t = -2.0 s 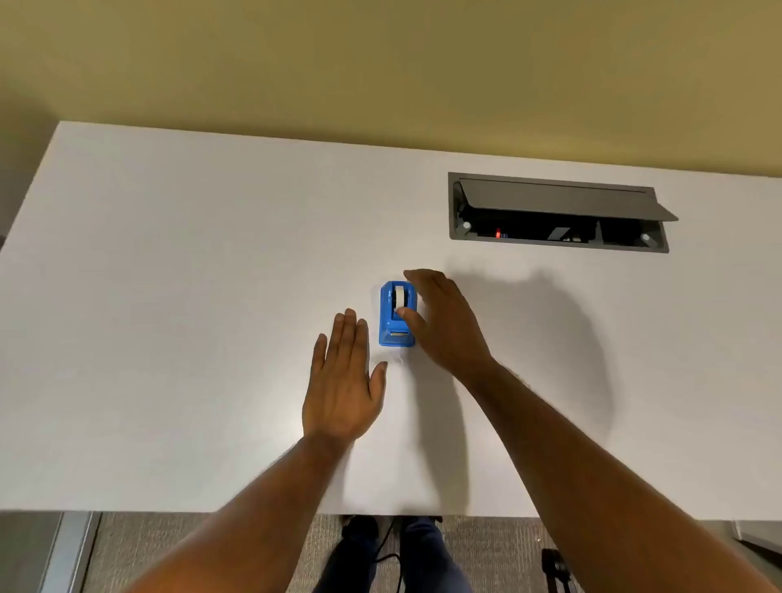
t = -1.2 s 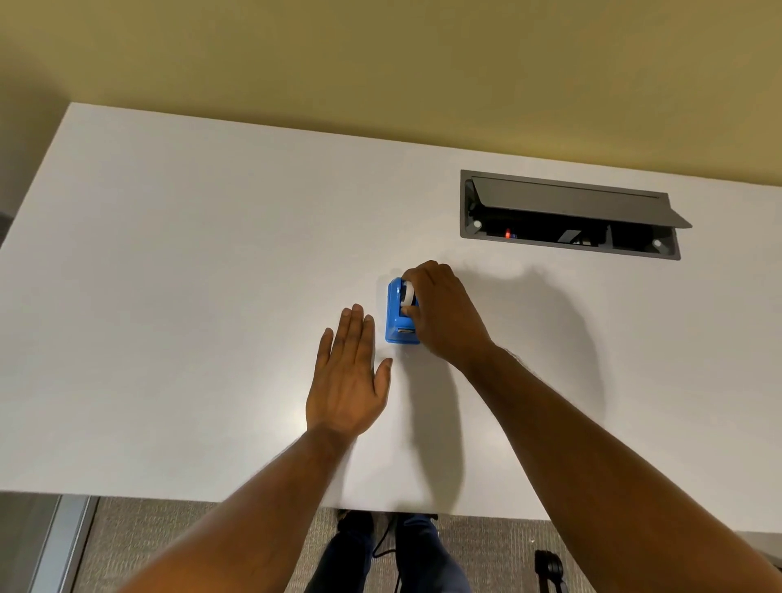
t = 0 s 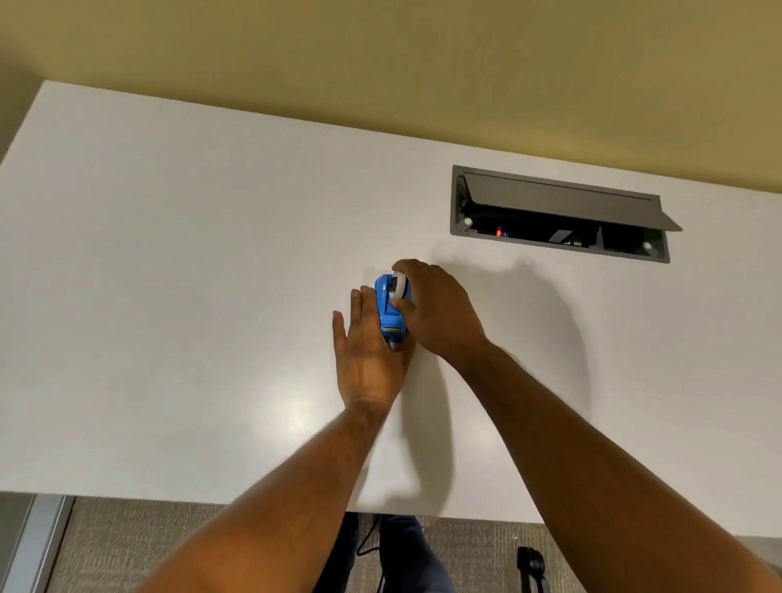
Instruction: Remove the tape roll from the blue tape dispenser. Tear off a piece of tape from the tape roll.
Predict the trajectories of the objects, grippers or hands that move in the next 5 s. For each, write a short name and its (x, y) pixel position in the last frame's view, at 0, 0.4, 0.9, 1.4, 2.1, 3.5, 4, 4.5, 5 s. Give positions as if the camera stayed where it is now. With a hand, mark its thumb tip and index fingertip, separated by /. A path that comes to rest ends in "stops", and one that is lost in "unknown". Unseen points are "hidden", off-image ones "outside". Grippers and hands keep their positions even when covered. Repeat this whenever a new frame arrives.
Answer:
thin white tape roll: (400, 286) (408, 304) (412, 373) (406, 389) (407, 384) (410, 367) (416, 360) stops
small black tape spool: (400, 287) (405, 302) (406, 371) (410, 389) (412, 385) (413, 368) (402, 360) (399, 361) (392, 358)
left hand: (407, 330)/(368, 290) (393, 355)/(363, 307) (386, 378)/(395, 354) (388, 396)/(399, 372) (392, 390)/(400, 376) (398, 374)/(404, 355) (400, 369)/(401, 341) (407, 369)/(400, 342) (390, 368)/(393, 341)
right hand: (395, 299)/(399, 271) (403, 319)/(409, 285) (397, 385)/(412, 351) (400, 405)/(418, 383) (400, 394)/(415, 366) (413, 380)/(420, 359) (416, 371)/(419, 355) (409, 369)/(413, 351) (405, 371)/(425, 338)

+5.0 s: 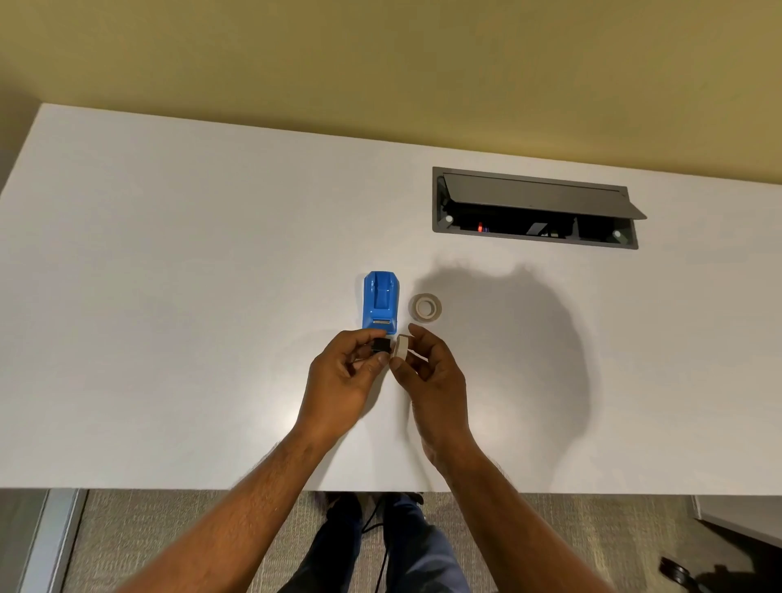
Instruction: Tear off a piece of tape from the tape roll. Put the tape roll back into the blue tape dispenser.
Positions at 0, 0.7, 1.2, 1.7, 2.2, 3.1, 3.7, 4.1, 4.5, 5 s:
thin white tape roll: (402, 347) (410, 321) (416, 359) (450, 370) (399, 340) (302, 293) stops
beige translucent tape roll: (425, 308) (425, 308) (425, 308) (425, 308) (425, 308) (425, 308) (425, 308) (431, 312) (437, 316) (447, 323)
small black tape spool: (381, 346) (370, 314) (401, 304) (432, 353) (431, 353) (430, 352) (430, 352) (440, 344) (452, 336) (469, 323)
left hand: (380, 356)/(381, 330) (369, 322)/(370, 308) (401, 312)/(403, 298) (435, 360)/(431, 348) (389, 369)/(389, 371) (354, 380)/(348, 359) (395, 380)/(397, 365) (439, 324)/(447, 287) (433, 323)/(439, 286) (454, 328)/(437, 281)
right hand: (394, 358)/(411, 327) (399, 334)/(413, 312) (405, 368)/(421, 348) (438, 373)/(459, 357) (389, 350)/(401, 322) (293, 299)/(304, 275) (445, 311)/(443, 298) (440, 358)/(443, 340) (424, 362)/(432, 357) (466, 333)/(471, 320)

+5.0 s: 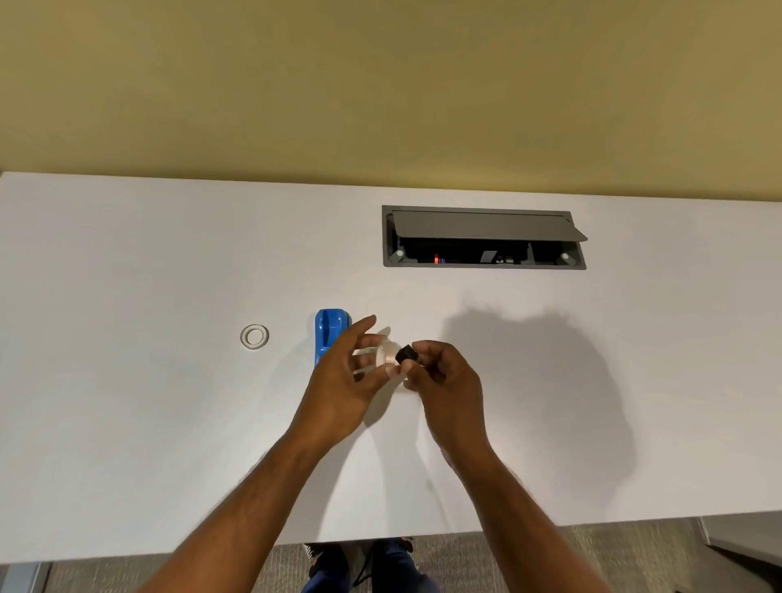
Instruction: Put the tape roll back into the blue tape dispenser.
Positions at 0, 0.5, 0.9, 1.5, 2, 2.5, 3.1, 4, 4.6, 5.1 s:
beige translucent tape roll: (386, 356) (370, 355) (365, 357) (361, 355) (350, 353) (340, 346) (331, 325) stops
small black tape spool: (407, 355) (382, 358) (374, 361) (352, 359) (341, 357) (343, 352) (334, 327) stops
left hand: (394, 361)/(375, 315) (373, 377)/(364, 334) (366, 377)/(361, 339) (361, 372)/(356, 336) (354, 372)/(342, 336) (328, 357)/(324, 347) (321, 340)/(322, 320) (323, 331)/(322, 316) (321, 333)/(318, 317) (320, 346)/(325, 344)
right hand: (407, 365)/(410, 352) (387, 370)/(382, 347) (378, 370)/(375, 351) (369, 364)/(362, 350) (366, 352)/(361, 344) (360, 340)/(347, 327) (339, 338)/(330, 308) (333, 333)/(329, 311) (334, 334)/(329, 309) (350, 335)/(345, 305)

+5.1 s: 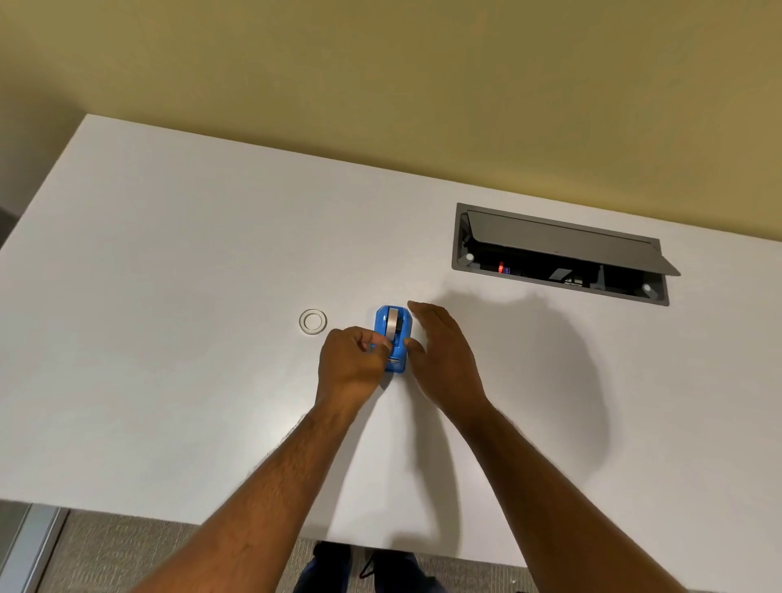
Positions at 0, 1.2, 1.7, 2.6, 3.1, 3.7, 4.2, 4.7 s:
left hand: (381, 344)/(386, 344) (385, 345)/(416, 316) (385, 344)/(414, 306) (390, 337)/(396, 301) (396, 337)/(399, 301) (379, 342)/(409, 308) stops
right hand: (413, 338)/(412, 305) (388, 344)/(384, 351) (401, 326)/(407, 321) (401, 319)/(399, 329) (399, 331)/(403, 331) (398, 355)/(400, 351) (396, 375)/(399, 373) (386, 388)/(393, 385)

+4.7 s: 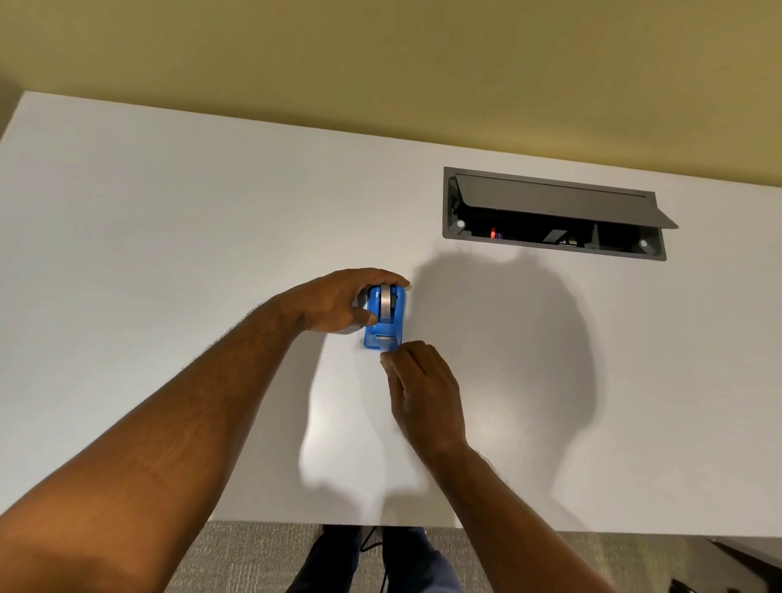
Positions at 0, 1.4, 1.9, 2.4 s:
left hand: (373, 319)/(401, 284) (374, 318)/(399, 284) (372, 321)/(395, 281) (368, 319)/(375, 270)
right hand: (383, 367)/(390, 363) (415, 387)/(392, 348) (421, 400)/(398, 359) (399, 383)/(401, 348)

